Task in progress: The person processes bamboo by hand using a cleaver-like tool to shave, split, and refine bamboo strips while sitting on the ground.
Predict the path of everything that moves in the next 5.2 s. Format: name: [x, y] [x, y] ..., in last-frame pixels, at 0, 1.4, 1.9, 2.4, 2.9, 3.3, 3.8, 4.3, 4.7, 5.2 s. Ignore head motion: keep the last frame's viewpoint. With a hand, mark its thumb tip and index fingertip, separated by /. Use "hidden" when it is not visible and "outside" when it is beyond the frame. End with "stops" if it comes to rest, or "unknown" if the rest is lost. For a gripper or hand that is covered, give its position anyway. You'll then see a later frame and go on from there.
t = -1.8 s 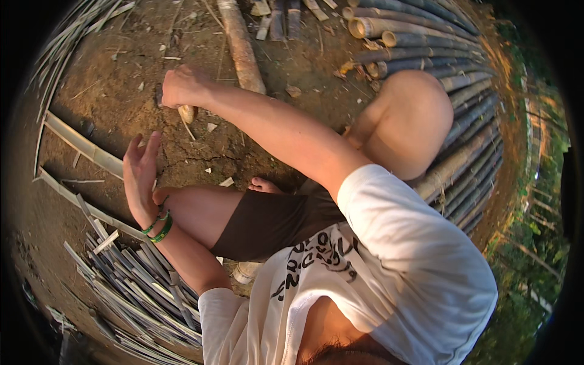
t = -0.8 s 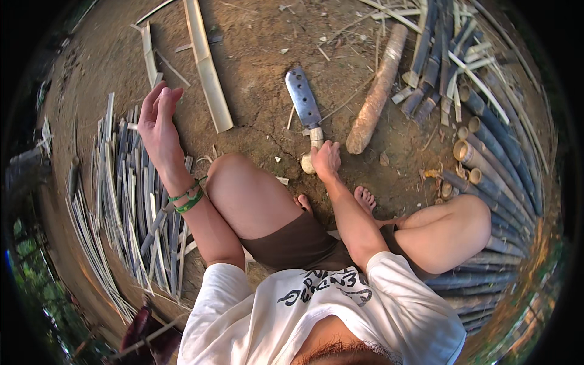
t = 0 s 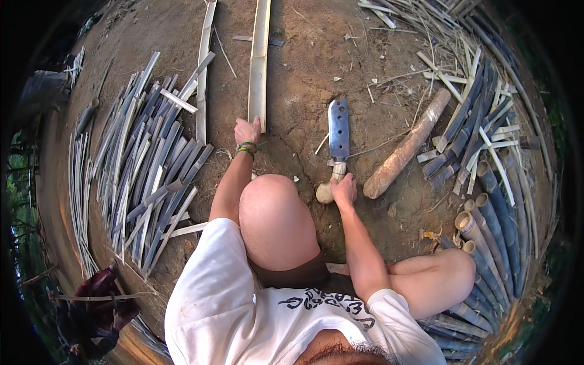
cleaver with perforated blade and wooden handle: [339, 146] [335, 139] [352, 104] [383, 117] [404, 77] [410, 48] [394, 97] [413, 66] [412, 35] [369, 9]
wide curved split bamboo piece: [259, 59] [260, 29] [262, 18] outside outside outside outside hidden outside outside
left hand: [258, 119]/[243, 123] [232, 93]/[237, 78] [230, 15]/[224, 4] unknown
right hand: [332, 179]/[347, 176] [324, 169]/[338, 169] [334, 143]/[348, 131] [379, 198]/[410, 164] [388, 179]/[415, 132] [410, 160]/[417, 117] [393, 195]/[412, 155] [403, 176]/[424, 131] [411, 129]/[419, 93] [383, 91]/[386, 67]

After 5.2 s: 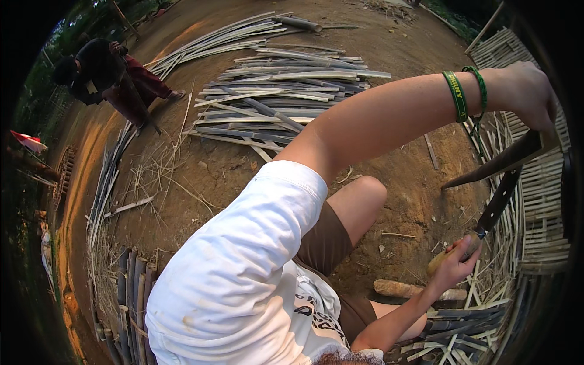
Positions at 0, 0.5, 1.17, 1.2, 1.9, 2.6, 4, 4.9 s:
cleaver with perforated blade and wooden handle: [494, 209] [493, 209] [488, 199] [487, 199] [493, 210] [492, 212] [422, 227] [522, 295]
wide curved split bamboo piece: [502, 162] [502, 156] [523, 162] [524, 162] [531, 177] [520, 191] [519, 178] [542, 215]
left hand: [550, 145]/[546, 122] [549, 138]/[547, 111] [544, 118]/[540, 108] [544, 118]/[540, 108] unknown
right hand: [468, 236]/[474, 232] [469, 233]/[469, 232] [467, 224]/[468, 224] [466, 222]/[467, 223] [472, 231]/[465, 234] [468, 233]/[464, 234] [417, 230]/[407, 236] [481, 314]/[478, 304]

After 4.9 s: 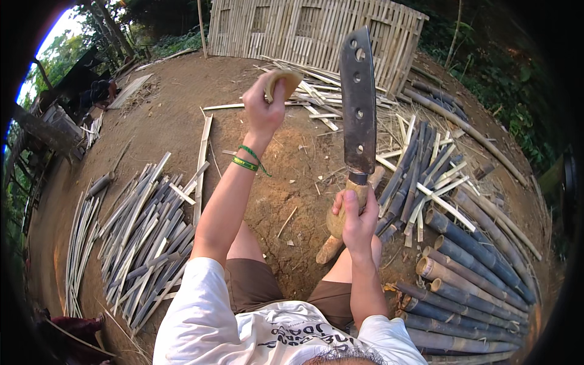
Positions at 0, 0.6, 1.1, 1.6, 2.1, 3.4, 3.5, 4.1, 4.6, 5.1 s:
cleaver with perforated blade and wooden handle: [359, 126] [319, 162] [317, 164] [316, 156] [311, 154] [311, 151] [315, 147] [317, 144] [315, 142] [311, 143]
wide curved split bamboo piece: [286, 85] [294, 140] [294, 134] [299, 125] [310, 122] [313, 120] [309, 121] [305, 118] stops
left hand: [279, 81]/[276, 74] [298, 136]/[299, 125] [300, 133]/[300, 120] [288, 123]/[295, 116] [303, 119]/[303, 113] [305, 117]/[303, 115] [301, 118]/[302, 112] [294, 117]/[297, 112] [290, 114]/[296, 112] [289, 75]/[294, 59]
right hand: [347, 190]/[342, 187] [314, 219]/[320, 209] [311, 213]/[319, 203] [308, 204]/[319, 194] [304, 202]/[320, 190] [302, 199]/[319, 187] [305, 197]/[319, 186] [307, 193]/[317, 185] stops

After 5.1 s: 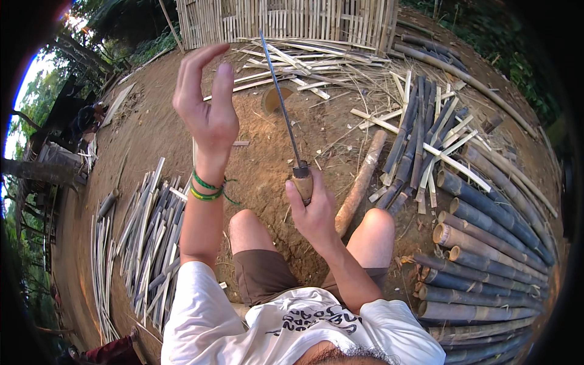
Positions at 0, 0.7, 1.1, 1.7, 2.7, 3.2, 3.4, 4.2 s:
cleaver with perforated blade and wooden handle: [288, 126] [299, 112] [305, 112] [282, 121] [229, 125] [237, 68] [240, 82] [233, 86]
wide curved split bamboo piece: [274, 99] [277, 89] [282, 88] [267, 98] [231, 113] [259, 69] [257, 77] [249, 74]
thick wooden club: [361, 181] [361, 181] [361, 181] [361, 181] [362, 180] [356, 182] [364, 159] [301, 78]
left hand: [228, 62]/[233, 41] [406, 25]/outside [386, 47]/[407, 19] [329, 44]/[341, 20] [206, 170]/[200, 165] [205, 121]/[200, 115] [205, 129]/[202, 115] [209, 124]/[206, 111]
right hand: [290, 183]/[303, 169] [298, 171]/[308, 163] [300, 167]/[309, 160] [283, 168]/[293, 163] [334, 213]/[356, 206] [336, 187]/[342, 195] [337, 199]/[351, 190] [300, 131]/[311, 113]

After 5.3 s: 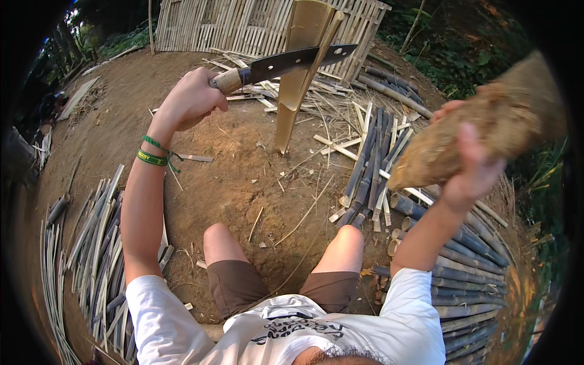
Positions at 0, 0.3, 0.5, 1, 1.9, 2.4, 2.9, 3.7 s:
cleaver with perforated blade and wooden handle: [274, 66] [276, 84] [271, 84] [278, 90] [277, 106] [275, 125] [267, 126] [266, 151]
wide curved split bamboo piece: [297, 73] [296, 76] [290, 76] [298, 75] [298, 66] [294, 69] [286, 77] [283, 104]
thick wooden club: [488, 123] [364, 128] [469, 116] [341, 131] [379, 104] [317, 153] [366, 98] [315, 181]
narrow split bamboo strip: [315, 66] [314, 68] [309, 68] [318, 65] [320, 61] [314, 62] [306, 70] [297, 105]
left hand: [215, 108]/[207, 102] [230, 115]/[223, 107] [235, 115]/[227, 106] [248, 120]/[240, 114] [254, 128]/[248, 125] [253, 141]/[245, 142] [250, 145]/[243, 145] [240, 174]/[236, 174]
right hand: [442, 123]/[451, 95] [359, 162]/[359, 147] [459, 132]/[454, 108] [334, 153]/[339, 144] [365, 126]/[367, 117] [310, 175]/[317, 171] [327, 142]/[336, 132] [312, 201]/[316, 199]

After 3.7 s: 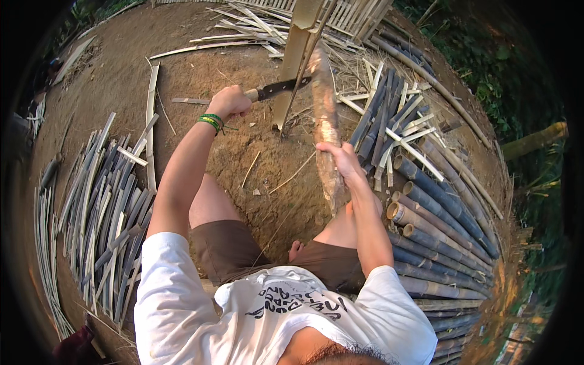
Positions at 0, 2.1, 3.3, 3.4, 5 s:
cleaver with perforated blade and wooden handle: [274, 89] [266, 116] [279, 126] [281, 127] [297, 144]
wide curved split bamboo piece: [297, 41] [279, 69] [210, 38] [211, 36] [214, 54]
thick wooden club: [326, 123] [329, 99] [295, 132] stops
narrow split bamboo strip: [313, 44] [289, 71] [237, 18] [238, 15] [298, 58]
left hand: [242, 110]/[238, 111] [244, 136]/[241, 137] [195, 65]/[181, 75] [183, 59]/[173, 68] outside
right hand: [320, 144]/[324, 145] [317, 123]/[321, 123] [272, 144]/[278, 149] [272, 148]/[279, 151] [309, 168]/[308, 166]

